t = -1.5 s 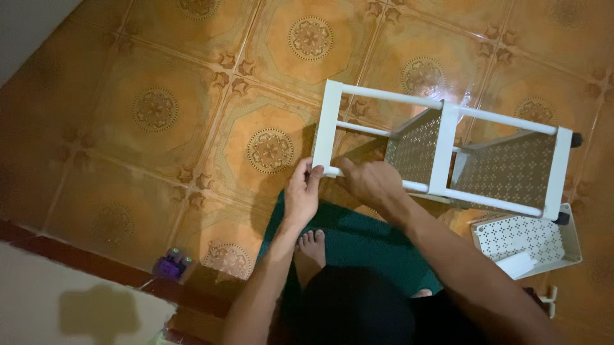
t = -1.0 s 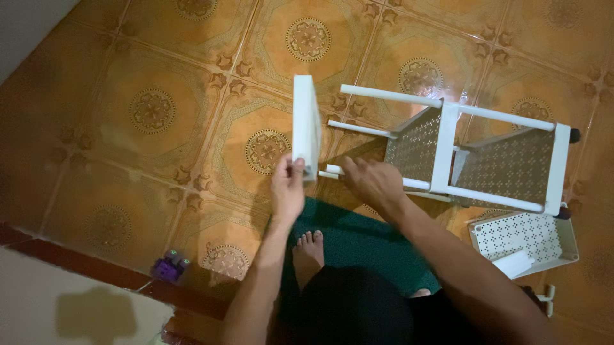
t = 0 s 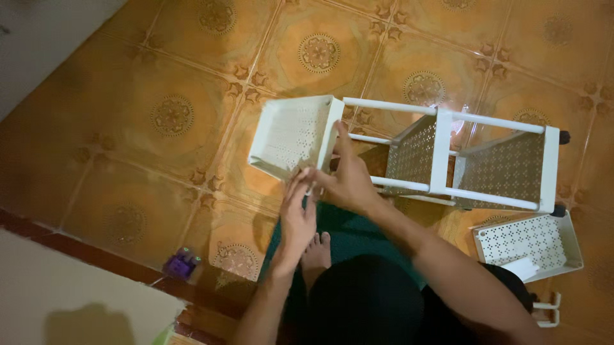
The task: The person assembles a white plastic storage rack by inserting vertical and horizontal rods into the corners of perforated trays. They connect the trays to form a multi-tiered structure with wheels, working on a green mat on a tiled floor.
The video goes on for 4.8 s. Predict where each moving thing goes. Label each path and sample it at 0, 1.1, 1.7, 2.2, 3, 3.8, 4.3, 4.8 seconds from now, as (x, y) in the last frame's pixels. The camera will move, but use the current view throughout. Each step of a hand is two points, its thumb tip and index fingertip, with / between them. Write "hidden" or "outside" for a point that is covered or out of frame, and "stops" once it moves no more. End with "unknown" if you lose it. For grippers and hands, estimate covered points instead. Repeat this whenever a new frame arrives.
white perforated tray: (294, 137) (424, 151) (538, 201) (577, 235) (562, 208) (563, 204) (570, 204) (570, 221)
left hand: (314, 191)/(312, 174) (363, 175)/(334, 134) (480, 201)/(476, 149) (515, 200)/(523, 180) (515, 197)/(532, 162) (524, 191)/(531, 161) (521, 189)/(531, 164) (563, 225)/(587, 200)
right hand: (312, 171)/(342, 121) (506, 195)/(527, 157) (575, 266)/(602, 249) (591, 298)/outside (558, 264)/(576, 259) (558, 256)/(574, 255) (561, 259)/(573, 255) (573, 220)/(610, 209)

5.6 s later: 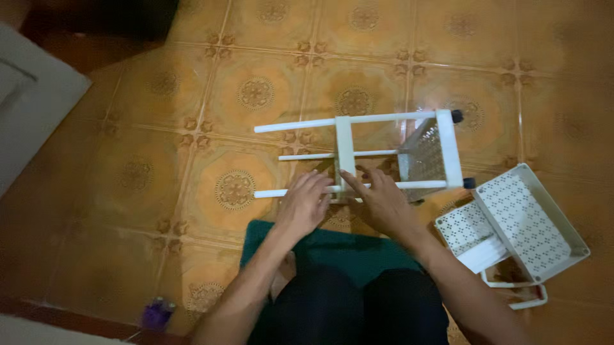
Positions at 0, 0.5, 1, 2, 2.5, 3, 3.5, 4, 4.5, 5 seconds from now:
white wheeled rack frame: (393, 156) (387, 153) (385, 152) (380, 152) (380, 154) (382, 152) (381, 153) (386, 153) (379, 149) (375, 142)
white plastic rod: (293, 193) (293, 189) (293, 188) (289, 196) (288, 196) (289, 196) (289, 195) (294, 196) (302, 167) (395, 184)
left hand: (329, 197)/(328, 180) (331, 198)/(331, 184) (328, 195)/(328, 185) (326, 200)/(321, 190) (330, 196)/(321, 184) (323, 197)/(322, 192) (321, 193)/(320, 190) (313, 188)/(309, 193) (292, 157)/(293, 151) (358, 184)/(351, 179)
right hand: (348, 204)/(342, 170) (338, 194)/(336, 164) (338, 195)/(335, 172) (338, 199)/(330, 177) (339, 198)/(331, 176) (338, 196)/(332, 175) (339, 197)/(332, 175) (339, 199)/(334, 177) (335, 199)/(334, 181) (431, 181)/(431, 174)

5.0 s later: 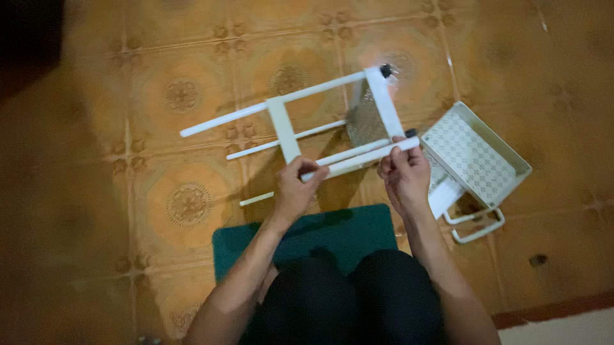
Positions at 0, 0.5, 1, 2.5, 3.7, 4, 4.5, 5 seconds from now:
white wheeled rack frame: (334, 129) (334, 129) (334, 129) (334, 129) (334, 129) (334, 129) (354, 140) (352, 137)
white plastic rod: (361, 160) (419, 165) (440, 181) (434, 188) (432, 188) (432, 188) hidden hidden
white plastic rod: (224, 120) (224, 120) (224, 120) (224, 120) (224, 120) (224, 120) (239, 133) (237, 135)
left hand: (326, 168)/(319, 164) (401, 200)/(410, 160) (421, 203)/(433, 172) (421, 202)/(423, 187) (292, 148)/(287, 124) (283, 143)/(278, 127) (283, 132)/(283, 121) (283, 133)/(284, 126)
right hand: (396, 149)/(395, 142) (402, 186)/(417, 163) (422, 199)/(430, 184) (425, 202)/(431, 195) (312, 145)/(310, 117) (296, 136)/(297, 112) (292, 121)/(287, 109) (287, 122)/(285, 108)

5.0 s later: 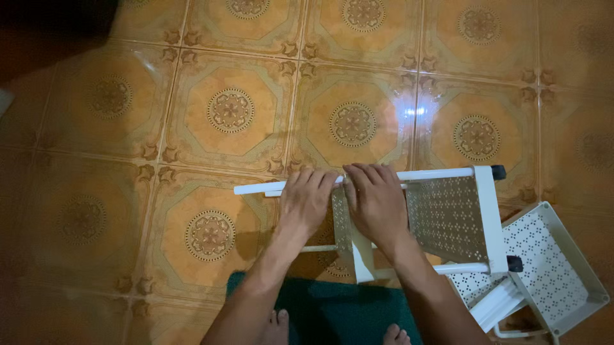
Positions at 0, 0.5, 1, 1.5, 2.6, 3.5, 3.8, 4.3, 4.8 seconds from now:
white wheeled rack frame: (419, 222) (419, 224) (420, 221) (418, 220) (417, 219) (417, 217) (416, 218) (420, 214) (417, 185)
white plastic rod: (286, 185) (286, 191) (287, 195) (284, 193) (280, 192) (280, 193) (279, 194) (278, 197) (320, 198)
left hand: (334, 184)/(336, 174) (334, 185)/(332, 181) (317, 196)/(311, 182) (310, 192)/(311, 184) (304, 192)/(303, 185) (302, 194)/(296, 188) (298, 193)/(296, 185) (286, 197)/(287, 183) (313, 179)/(315, 169)
right hand: (346, 181)/(349, 164) (342, 200)/(350, 167) (342, 202)/(347, 168) (340, 201)/(343, 169) (339, 199)/(342, 167) (338, 198)/(341, 167) (338, 200)/(340, 169) (339, 195)/(344, 162) (336, 198)/(339, 179)

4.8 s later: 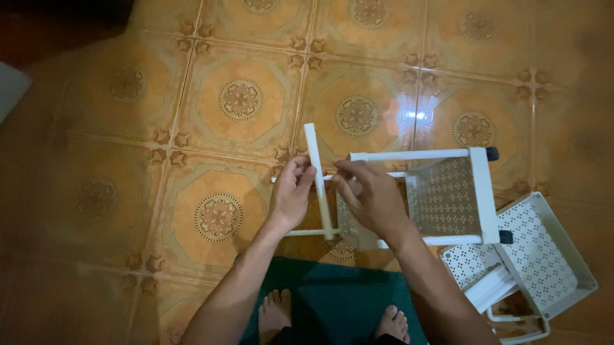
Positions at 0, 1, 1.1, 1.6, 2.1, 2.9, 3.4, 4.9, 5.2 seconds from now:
white wheeled rack frame: (418, 198) (418, 198) (418, 198) (418, 198) (418, 198) (418, 198) (418, 198) (418, 198) (393, 156)
white plastic rod: (319, 180) (484, 194) (512, 191) (498, 252) (467, 266) (466, 259) (472, 260) (454, 264) (454, 264)
left hand: (313, 165)/(315, 157) (453, 211)/(454, 189) (483, 222)/(488, 197) (495, 263)/(507, 242) (460, 275)/(462, 265) (457, 264)/(465, 257) (463, 266)/(469, 258) (338, 183)/(338, 166) (328, 180)/(329, 171)
right hand: (334, 180)/(337, 162) (494, 204)/(495, 177) (494, 214)/(506, 186) (491, 261)/(503, 248) (463, 280)/(472, 270) (461, 272)/(467, 262) (463, 273)/(473, 263) (346, 198)/(353, 161) (336, 197)/(340, 163)

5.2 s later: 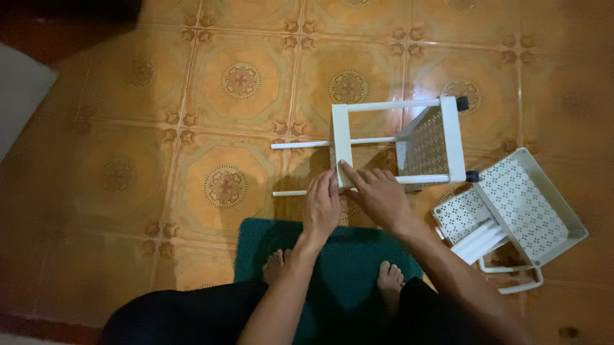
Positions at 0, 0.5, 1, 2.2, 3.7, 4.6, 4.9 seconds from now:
white wheeled rack frame: (396, 146) (390, 143) (371, 153) (370, 151) (388, 223) (393, 218) (394, 217)
left hand: (335, 181)/(335, 171) (328, 189)/(330, 179) (328, 181)/(329, 176) (326, 181)/(326, 163) (314, 192)/(321, 182) (317, 190)/(313, 178) (315, 192)/(314, 182)
right hand: (346, 197)/(344, 162) (349, 165)/(344, 140) (336, 213)/(344, 183) (338, 216)/(346, 202) (340, 200)/(340, 177) (327, 218)/(333, 176) (326, 222)/(334, 176)

